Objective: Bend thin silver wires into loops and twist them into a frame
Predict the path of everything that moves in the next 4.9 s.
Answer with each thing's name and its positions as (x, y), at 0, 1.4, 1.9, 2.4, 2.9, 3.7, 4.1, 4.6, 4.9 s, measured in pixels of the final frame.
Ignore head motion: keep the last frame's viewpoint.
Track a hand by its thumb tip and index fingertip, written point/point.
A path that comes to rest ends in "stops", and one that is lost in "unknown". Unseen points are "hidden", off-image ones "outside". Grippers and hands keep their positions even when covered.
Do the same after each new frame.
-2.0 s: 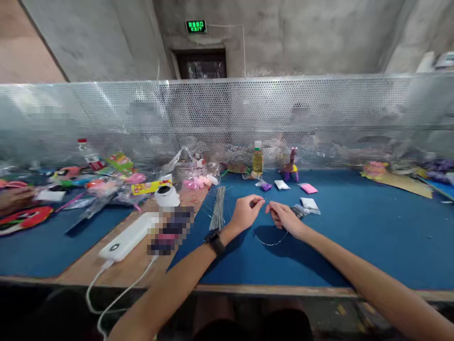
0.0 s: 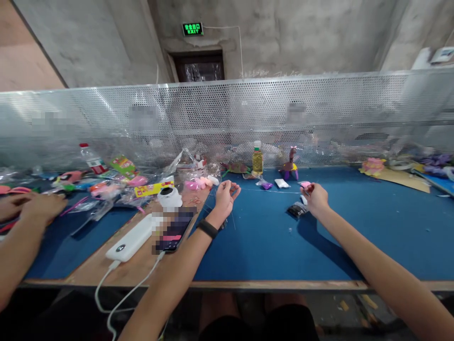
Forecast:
thin silver wire: (268, 190) (267, 245) (267, 245) (268, 243) (269, 242) (274, 249) (274, 254) stops
left hand: (231, 179)/(230, 184) (264, 196)/(259, 203) (266, 196)/(261, 204) (266, 198)/(263, 206) (266, 198)/(264, 202) (269, 202)/(268, 204) (270, 204)/(266, 207) stops

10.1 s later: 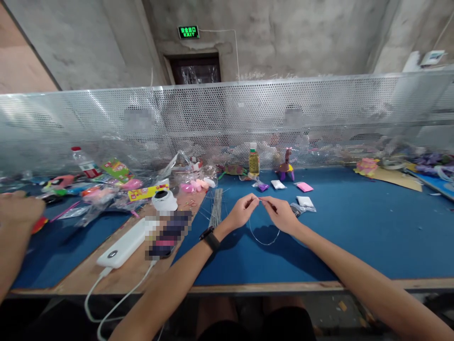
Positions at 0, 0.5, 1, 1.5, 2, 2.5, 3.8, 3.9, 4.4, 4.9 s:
right hand: (263, 202)/(257, 203) (263, 204)/(261, 211) (262, 204)/(259, 205) (263, 206)/(260, 207) (263, 197)/(264, 208) (263, 201)/(260, 199) (263, 204)/(263, 210) (262, 206)/(260, 208) (264, 208)/(259, 204) (263, 202)/(265, 211)

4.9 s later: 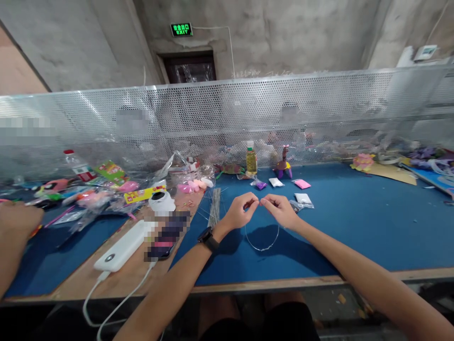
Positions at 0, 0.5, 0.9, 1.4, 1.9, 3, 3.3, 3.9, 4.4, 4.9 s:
thin silver wire: (262, 250) (266, 247) (264, 243) (264, 240) (266, 244) (264, 240) (264, 242) (264, 246) (263, 244) (261, 240)
right hand: (261, 200)/(263, 209) (260, 199)/(266, 207) (258, 198)/(260, 205) (261, 201)/(254, 199) (261, 202)/(258, 206) (261, 203)/(257, 200) (261, 204)/(256, 200) (260, 200)/(261, 208) (260, 201)/(261, 206) (262, 201)/(255, 198)

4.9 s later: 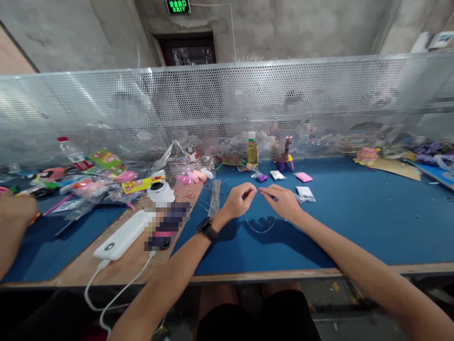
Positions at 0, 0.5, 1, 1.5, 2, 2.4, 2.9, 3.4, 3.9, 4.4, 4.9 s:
thin silver wire: (261, 232) (260, 233) (266, 238) (264, 233) (262, 234) (263, 239) (257, 234) (251, 226) (252, 226) (253, 225) (255, 230)
left hand: (257, 190)/(255, 197) (256, 195)/(256, 199) (261, 199)/(262, 203) (258, 192)/(256, 198) (258, 193)/(256, 199) (258, 204)/(258, 207) (257, 201)/(258, 200) (258, 194)/(260, 193) (260, 194)/(261, 194) (256, 198)/(260, 199) (260, 194)/(259, 197)
right hand: (263, 193)/(256, 191) (263, 195)/(257, 196) (266, 200)/(265, 201) (262, 197)/(259, 195) (261, 198)/(259, 198) (263, 205)/(260, 208) (261, 202)/(260, 204) (260, 197)/(258, 200) (260, 196)/(261, 205) (259, 194)/(261, 204) (261, 195)/(258, 200)

